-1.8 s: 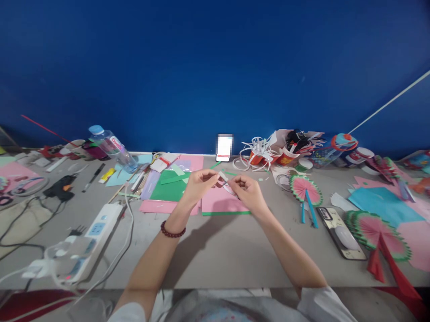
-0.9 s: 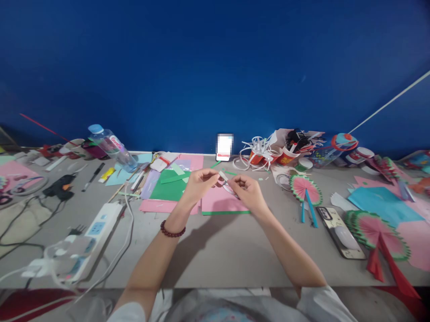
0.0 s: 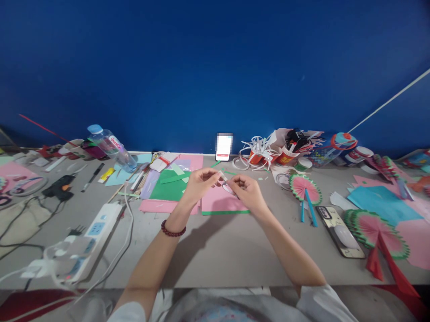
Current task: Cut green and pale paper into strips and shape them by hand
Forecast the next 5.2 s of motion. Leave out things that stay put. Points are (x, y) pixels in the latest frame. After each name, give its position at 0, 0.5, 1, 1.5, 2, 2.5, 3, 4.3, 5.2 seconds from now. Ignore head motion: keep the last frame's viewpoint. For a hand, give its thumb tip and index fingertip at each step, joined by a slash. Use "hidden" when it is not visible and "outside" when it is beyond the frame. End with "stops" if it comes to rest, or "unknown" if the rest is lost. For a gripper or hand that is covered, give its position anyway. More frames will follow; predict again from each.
pale paper strip: (223, 175) (223, 176) (223, 175) (223, 175) (223, 175) (225, 173) (231, 173) stops
left hand: (223, 173)/(223, 177) (222, 172)/(221, 177) (222, 171)/(220, 175) (223, 171)/(221, 173) (223, 171)/(221, 174) (223, 171)/(224, 173) (228, 177)/(228, 180) (230, 177)/(228, 179) (232, 180)/(230, 180)

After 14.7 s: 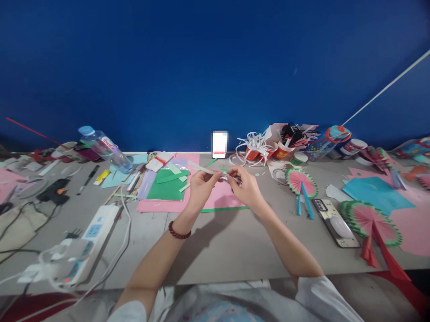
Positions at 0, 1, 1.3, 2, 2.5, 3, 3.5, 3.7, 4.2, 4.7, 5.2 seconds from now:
pale paper strip: (208, 170) (209, 172) (207, 174) (209, 174) (208, 170) (210, 173) (209, 171) (216, 170) (223, 169) (230, 174) (224, 179)
left hand: (222, 172)/(221, 175) (224, 174)/(222, 176) (222, 172)/(220, 176) (224, 171)/(219, 178) (227, 175)/(224, 174) (225, 174)/(223, 176) (223, 172)/(221, 176) (219, 169)/(216, 175) (217, 168)/(214, 174) (216, 179)/(216, 180) (231, 185)/(228, 196)
right hand: (229, 177)/(228, 175) (230, 178)/(229, 173) (230, 180)/(228, 174) (231, 179)/(228, 174) (230, 179)/(228, 174) (231, 177)/(229, 173) (231, 177)/(230, 174) (233, 175)/(234, 173) (242, 168)/(249, 165) (247, 169)/(254, 163) (230, 180)/(230, 176)

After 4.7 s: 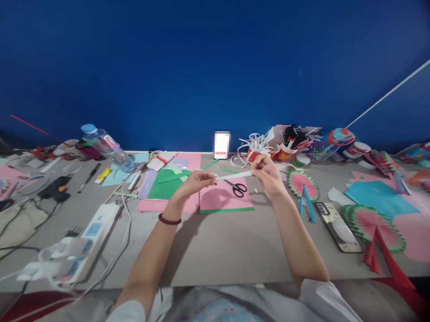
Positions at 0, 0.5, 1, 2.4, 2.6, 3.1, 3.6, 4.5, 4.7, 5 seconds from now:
pale paper strip: (232, 175) (226, 181) (222, 173) (202, 179) (203, 178) (208, 178) (207, 184) (208, 181) (204, 177) (203, 177)
black-handled scissors: (232, 185) (232, 185) (232, 186) (244, 180) (239, 184) (238, 183) stops
left hand: (217, 180)/(217, 180) (233, 186)/(230, 197) (219, 169)/(229, 178) (213, 169)/(222, 166) (212, 169)/(222, 167) (208, 164)/(218, 178) (215, 172)/(220, 175) (217, 173)/(221, 165) (217, 172)/(216, 167) (214, 172)/(217, 179)
right hand: (250, 171)/(256, 164) (233, 181)/(232, 177) (238, 184)/(238, 184) (255, 187)/(245, 192) (250, 190)/(242, 197) (248, 186)/(242, 195) stops

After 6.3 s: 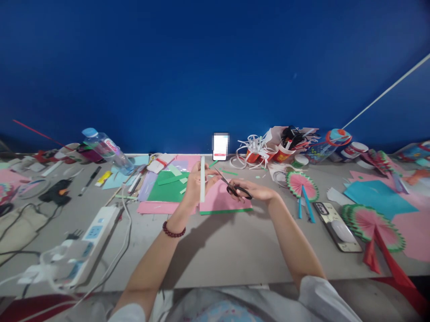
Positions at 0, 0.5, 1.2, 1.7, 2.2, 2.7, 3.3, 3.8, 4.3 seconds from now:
pale paper strip: (202, 179) (175, 171) (164, 169) (193, 177) (210, 177) (229, 164) (223, 178) (222, 180) (224, 182)
black-handled scissors: (230, 185) (236, 180) (235, 181) (233, 176) (239, 171) (251, 161) (239, 171) (236, 173) (233, 175)
left hand: (223, 177)/(221, 175) (195, 165)/(194, 165) (175, 167)/(174, 171) (213, 191)/(211, 194) (220, 186)/(212, 195) (190, 176)/(188, 180) (203, 170)/(207, 171) (217, 177)/(216, 183) (224, 184)/(222, 191)
right hand: (235, 191)/(233, 194) (242, 186)/(238, 189) (241, 187)/(237, 189) (226, 179)/(230, 172) (230, 177)/(236, 170) (241, 170)/(250, 163) (232, 180)/(240, 172) (230, 183)/(237, 173) (229, 183)/(234, 173)

